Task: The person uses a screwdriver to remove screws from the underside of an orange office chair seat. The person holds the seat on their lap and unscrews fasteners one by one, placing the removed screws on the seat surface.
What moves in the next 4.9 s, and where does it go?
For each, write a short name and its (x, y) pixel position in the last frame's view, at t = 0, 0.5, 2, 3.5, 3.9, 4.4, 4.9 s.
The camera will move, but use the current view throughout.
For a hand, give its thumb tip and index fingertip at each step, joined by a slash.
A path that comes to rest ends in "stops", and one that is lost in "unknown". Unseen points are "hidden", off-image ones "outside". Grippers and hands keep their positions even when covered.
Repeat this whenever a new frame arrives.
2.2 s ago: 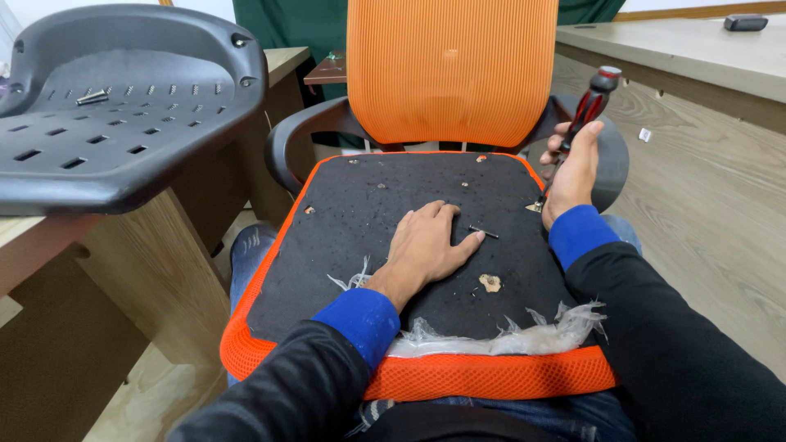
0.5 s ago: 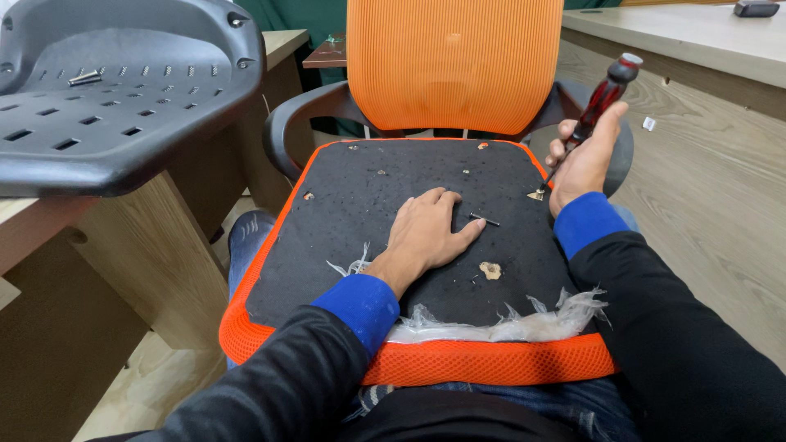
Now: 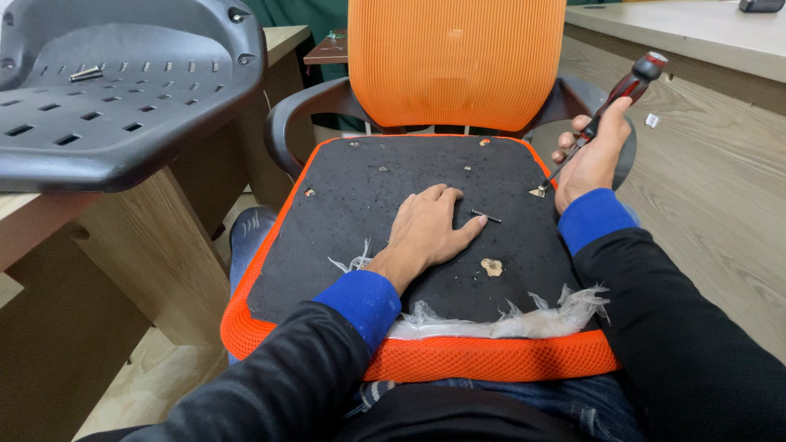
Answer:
red and black screwdriver: (604, 114) (585, 108) (602, 114) (586, 107) (584, 105) (578, 104) (567, 103)
right hand: (637, 109)/(602, 113) (619, 100)/(581, 110) (644, 104)/(594, 116) (620, 98)/(570, 116) (616, 96)/(569, 117) (604, 90)/(564, 100) (595, 73)/(566, 93)

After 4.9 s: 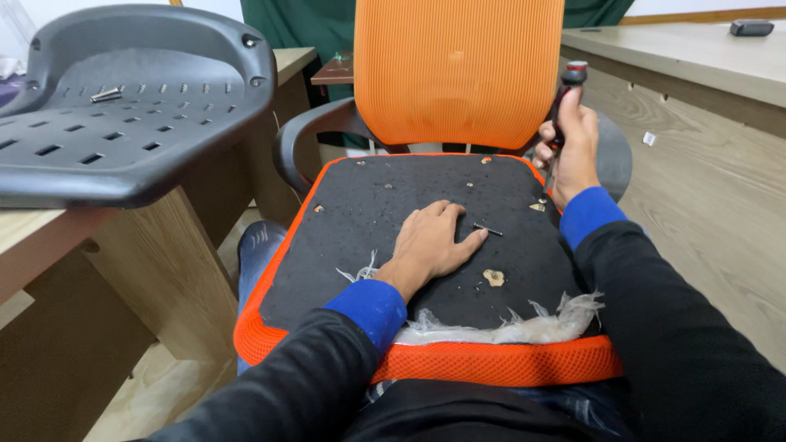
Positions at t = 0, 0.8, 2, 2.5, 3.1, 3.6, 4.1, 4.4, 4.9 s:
red and black screwdriver: (562, 123) (586, 120) (604, 130) (600, 133) (592, 125) (595, 125) (599, 128) (596, 125) (603, 127)
long dark screw: (489, 230) (489, 230) (476, 232) (478, 233) (474, 234) stops
left hand: (482, 234)/(460, 213) (481, 236)/(467, 215) (481, 237)/(458, 234) (478, 234)/(464, 232) (483, 235)/(458, 200) (487, 236)/(460, 210) stops
right hand: (587, 96)/(561, 114) (606, 114)/(583, 122) (641, 118)/(605, 124) (646, 115)/(593, 124) (628, 115)/(592, 120) (634, 110)/(584, 123) (640, 114)/(595, 123) (636, 112)/(584, 123) (635, 112)/(603, 117)

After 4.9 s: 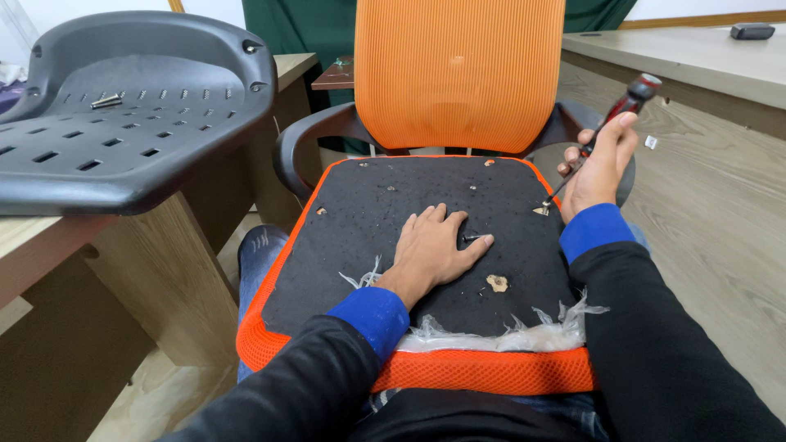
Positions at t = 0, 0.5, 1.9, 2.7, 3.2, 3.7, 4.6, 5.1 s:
red and black screwdriver: (603, 131) (591, 130) (594, 129) (588, 128) (588, 126) (587, 131) (590, 127) (576, 124)
right hand: (635, 117)/(603, 122) (626, 116)/(577, 127) (635, 117)/(586, 126) (624, 116)/(580, 129) (621, 112)/(580, 127) (632, 115)/(574, 131) (613, 113)/(585, 126) (607, 110)/(564, 125)

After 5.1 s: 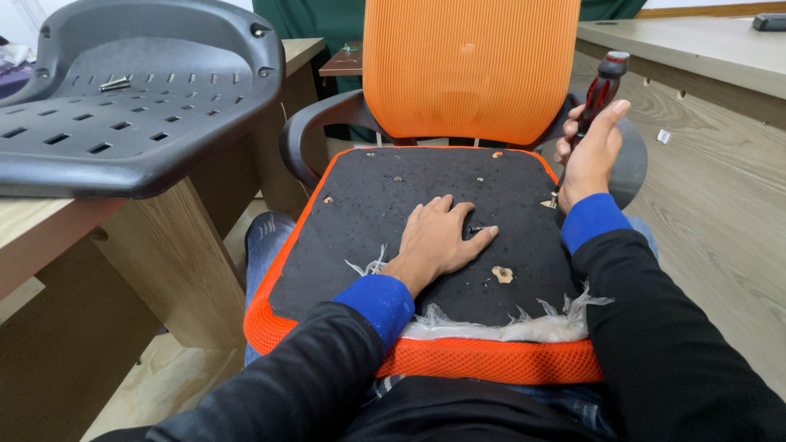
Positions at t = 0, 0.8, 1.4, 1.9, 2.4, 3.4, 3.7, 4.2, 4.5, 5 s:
red and black screwdriver: (591, 114) (596, 113) (595, 113) (574, 112) (576, 108) (573, 107) (590, 108) stops
right hand: (624, 100)/(579, 115) (629, 102)/(585, 114) (618, 97)/(580, 116) (563, 100)/(560, 101) (572, 86)/(601, 44) (607, 41)/(568, 64) (631, 47)/(600, 71) (647, 56)/(594, 81) (640, 58)/(588, 79) (642, 59)/(592, 84)

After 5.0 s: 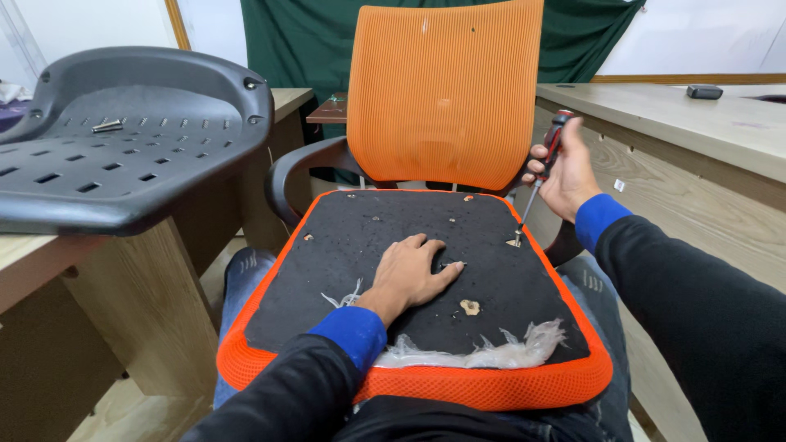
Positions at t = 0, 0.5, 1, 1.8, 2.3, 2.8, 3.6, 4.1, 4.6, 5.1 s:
red and black screwdriver: (547, 160) (544, 156) (518, 159) (524, 153) (529, 157) stops
left hand: (460, 267)/(440, 245) (459, 267)/(441, 246) (450, 268)/(432, 245) (448, 268)/(430, 240) (450, 267)/(436, 241) (448, 266)/(436, 245) (443, 266)/(430, 245) (442, 266)/(430, 245) (375, 238)/(340, 230) (320, 240)/(281, 271)
right hand: (585, 120)/(546, 139) (579, 115)/(534, 139) (537, 118)/(509, 140) (552, 108)/(519, 130) (548, 114)/(524, 131) (558, 111)/(519, 134) (564, 112)/(522, 131) (567, 109)/(523, 133) (560, 112)/(526, 130) (559, 114)/(527, 132)

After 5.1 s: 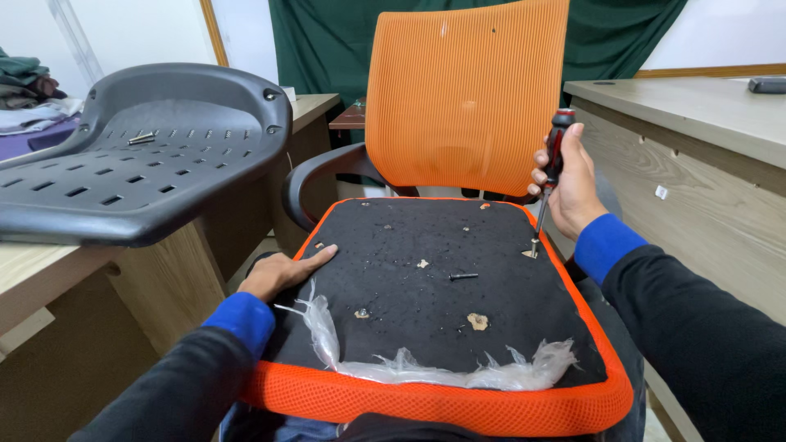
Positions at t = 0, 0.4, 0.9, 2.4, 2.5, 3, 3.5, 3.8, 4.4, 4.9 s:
left hand: (333, 252)/(296, 281) (308, 248)/(294, 290) (395, 247)/(375, 231) (462, 286)/(465, 264) stops
right hand: (582, 123)/(548, 142) (552, 128)/(538, 142) (573, 125)/(534, 141) (575, 122)/(540, 141) (584, 123)/(542, 144) (577, 124)/(544, 139) (592, 125)/(543, 145) (592, 122)/(547, 144) (583, 124)/(547, 140) (582, 121)/(538, 145)

